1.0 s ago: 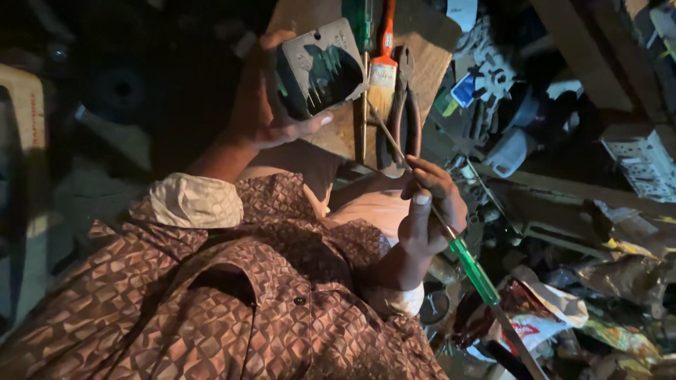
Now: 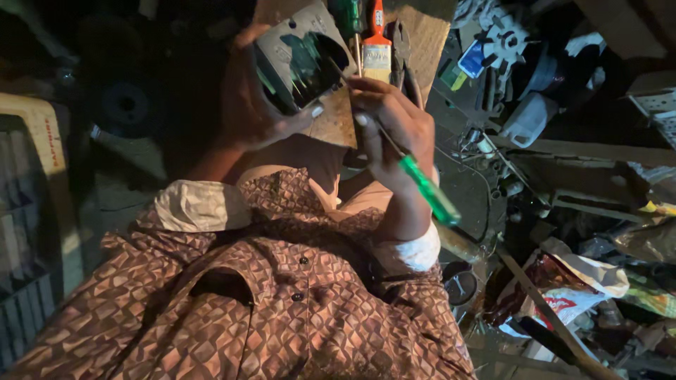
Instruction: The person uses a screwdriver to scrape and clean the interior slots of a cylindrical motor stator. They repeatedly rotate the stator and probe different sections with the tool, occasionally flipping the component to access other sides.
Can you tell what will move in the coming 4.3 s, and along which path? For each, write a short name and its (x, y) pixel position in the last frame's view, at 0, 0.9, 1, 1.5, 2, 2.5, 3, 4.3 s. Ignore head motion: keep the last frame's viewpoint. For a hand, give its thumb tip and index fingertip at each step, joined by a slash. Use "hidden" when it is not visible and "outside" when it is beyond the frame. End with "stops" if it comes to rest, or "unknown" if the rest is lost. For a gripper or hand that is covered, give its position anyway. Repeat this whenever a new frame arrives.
long green-handled screwdriver: (399, 153) (408, 139) (410, 126) (429, 120) (429, 124) (422, 117) (399, 127) (368, 124)
left hand: (317, 104)/(275, 35) (317, 100)/(267, 27) (317, 99)/(267, 28) (316, 102)/(268, 33) (318, 99)/(268, 29) (318, 102)/(269, 30) (316, 101)/(268, 33) (323, 98)/(261, 23)
right hand: (361, 109)/(358, 99) (373, 95)/(373, 91) (371, 88)/(370, 80) (393, 90)/(386, 83) (392, 90)/(384, 83) (382, 84)/(374, 75) (360, 87)/(359, 79) (338, 82)/(335, 73)

